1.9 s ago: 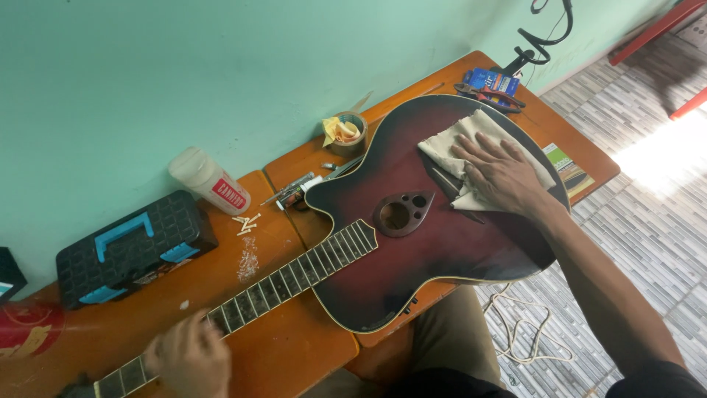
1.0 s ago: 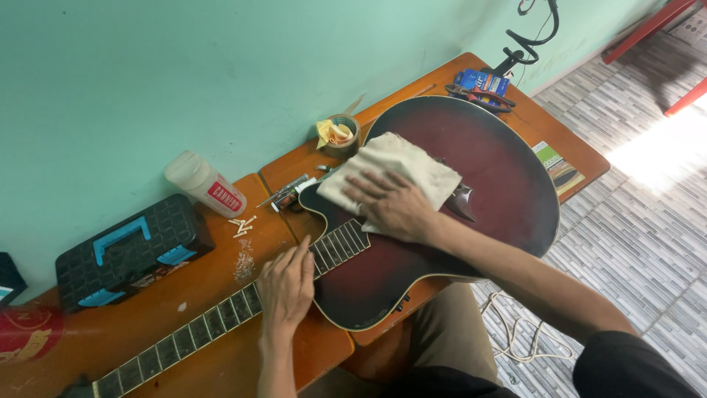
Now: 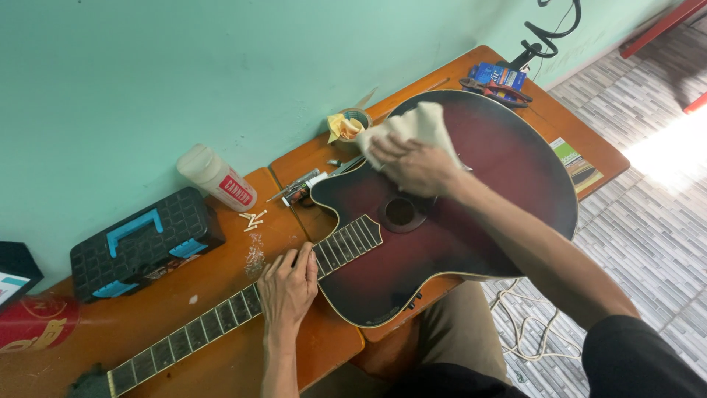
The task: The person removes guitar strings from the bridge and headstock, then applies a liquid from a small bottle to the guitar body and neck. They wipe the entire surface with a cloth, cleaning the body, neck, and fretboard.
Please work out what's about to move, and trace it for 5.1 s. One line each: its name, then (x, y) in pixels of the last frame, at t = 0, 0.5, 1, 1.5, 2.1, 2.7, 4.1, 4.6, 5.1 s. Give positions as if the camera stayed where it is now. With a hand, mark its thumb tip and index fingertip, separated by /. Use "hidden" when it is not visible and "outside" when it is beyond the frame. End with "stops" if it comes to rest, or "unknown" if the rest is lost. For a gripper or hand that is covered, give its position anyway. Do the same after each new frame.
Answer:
cream cleaning cloth: (411, 135) (348, 188) (415, 123) (449, 111) (431, 108) (428, 121) (413, 118) (466, 103) (400, 143)
right hand: (394, 177)/(370, 150) (326, 235)/(307, 220) (415, 132)/(388, 119) (455, 147)/(432, 119) (427, 162)/(398, 114) (410, 157)/(390, 146) (395, 159)/(375, 153) (449, 90)/(442, 77) (389, 185)/(366, 175)

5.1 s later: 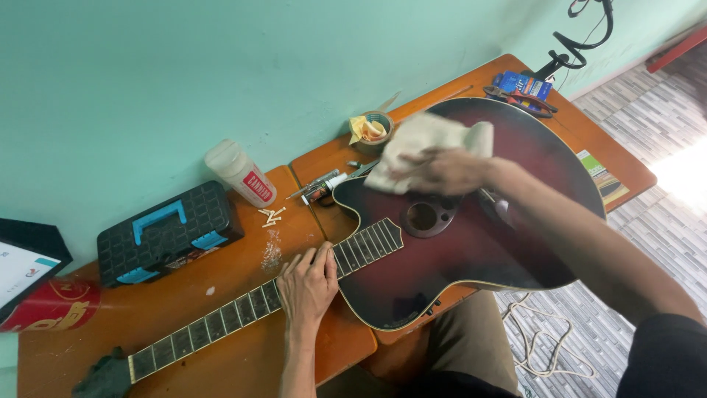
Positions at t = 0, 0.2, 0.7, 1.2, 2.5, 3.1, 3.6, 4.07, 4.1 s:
cream cleaning cloth: (424, 148) (372, 194) (457, 126) (507, 115) (548, 174) (553, 172) (539, 173) (505, 244) (497, 248)
right hand: (412, 189)/(388, 178) (363, 238)/(337, 231) (454, 155)/(421, 148) (472, 139)/(459, 120) (523, 210)/(496, 189) (492, 182)/(467, 160) (488, 193)/(463, 172) (452, 296)/(425, 278) (441, 302)/(415, 285)

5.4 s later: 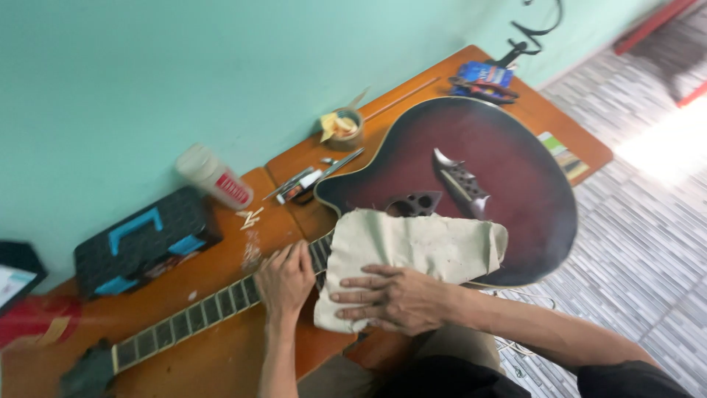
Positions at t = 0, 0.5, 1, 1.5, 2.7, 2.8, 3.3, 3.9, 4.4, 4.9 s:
cream cleaning cloth: (395, 254) (515, 224) (500, 210) (496, 213) (494, 228) (496, 227) (484, 217) (504, 227) (489, 202) (499, 210)
right hand: (369, 327)/(335, 317) (478, 277)/(469, 237) (440, 242)/(437, 204) (424, 220)/(435, 187) (465, 208)/(475, 207) (464, 205)/(474, 203) (442, 177)/(439, 173) (469, 207)/(454, 205) (445, 164)/(432, 163) (480, 230)/(481, 227)

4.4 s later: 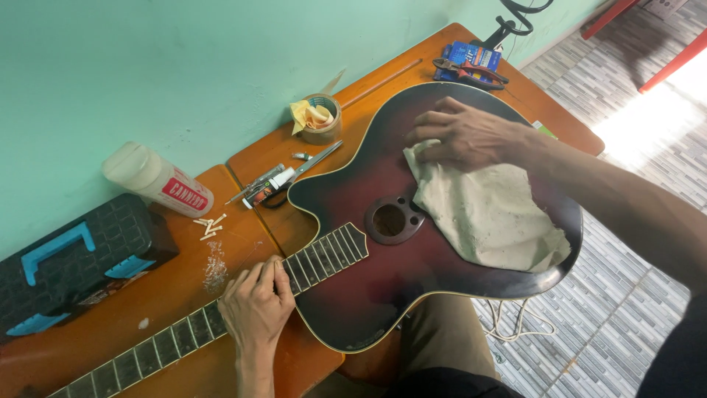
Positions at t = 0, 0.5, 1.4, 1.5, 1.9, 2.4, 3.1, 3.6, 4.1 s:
cream cleaning cloth: (484, 207) (499, 218) (496, 214) (499, 208) (473, 186) (465, 181) (468, 181) (448, 159) (453, 162)
right hand: (435, 165)/(420, 163) (478, 242)/(478, 237) (472, 247)/(449, 233) (471, 228)/(464, 224) (438, 174)/(425, 173) (450, 219)/(427, 194) (450, 209)/(439, 205) (426, 160)/(412, 157) (434, 184)/(429, 179)

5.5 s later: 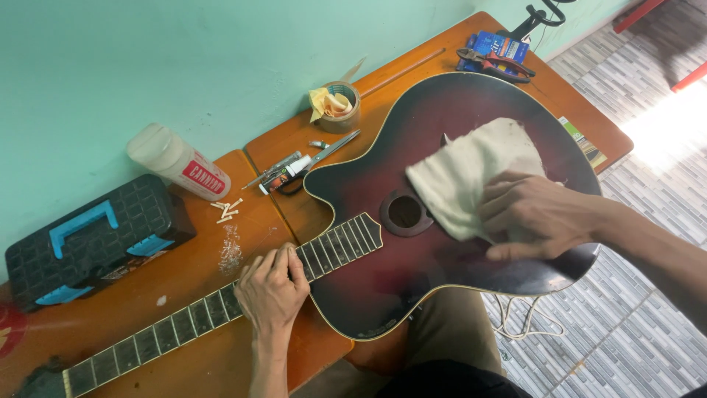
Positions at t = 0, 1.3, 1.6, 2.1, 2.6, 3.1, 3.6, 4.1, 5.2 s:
cream cleaning cloth: (475, 177) (482, 168) (479, 172) (508, 204) (498, 193) (477, 176) (482, 180) (494, 202) (476, 188)
right hand: (487, 260)/(512, 241) (428, 162)/(451, 150) (443, 156)/(442, 158) (474, 204)/(491, 216) (481, 181)/(469, 184) (452, 147)/(444, 148) (468, 168)/(460, 177) (488, 212)/(494, 205) (453, 160)/(452, 155)

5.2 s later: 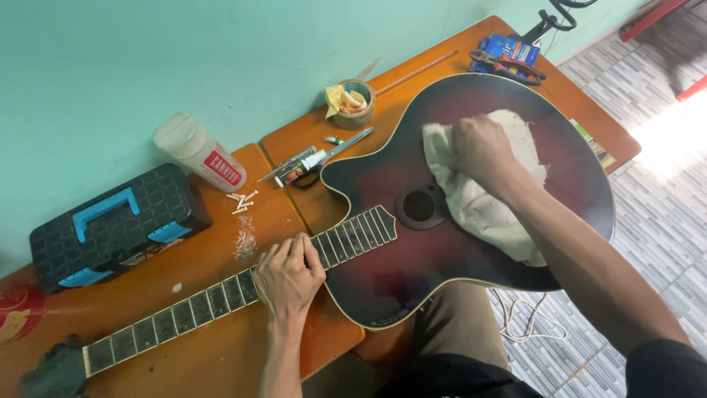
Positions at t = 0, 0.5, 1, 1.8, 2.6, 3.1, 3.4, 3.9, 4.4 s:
cream cleaning cloth: (486, 186) (530, 223) (573, 204) (566, 179) (495, 108) (398, 148) (378, 166) (404, 144) (365, 180)
left hand: (304, 239)/(305, 243) (302, 239)/(301, 237) (300, 237)/(301, 240) (302, 240)/(301, 241) (308, 242)/(305, 236) (306, 242)/(305, 241) (306, 248)/(305, 236) (213, 329)/(174, 307) (333, 269)/(304, 239)
right hand: (464, 158)/(463, 154) (520, 223)/(532, 230) (509, 236)/(532, 198) (513, 194)/(506, 160) (465, 128)/(433, 115) (381, 204)/(350, 199) (378, 221)/(340, 209) (427, 171)/(393, 174) (379, 212)/(346, 222)

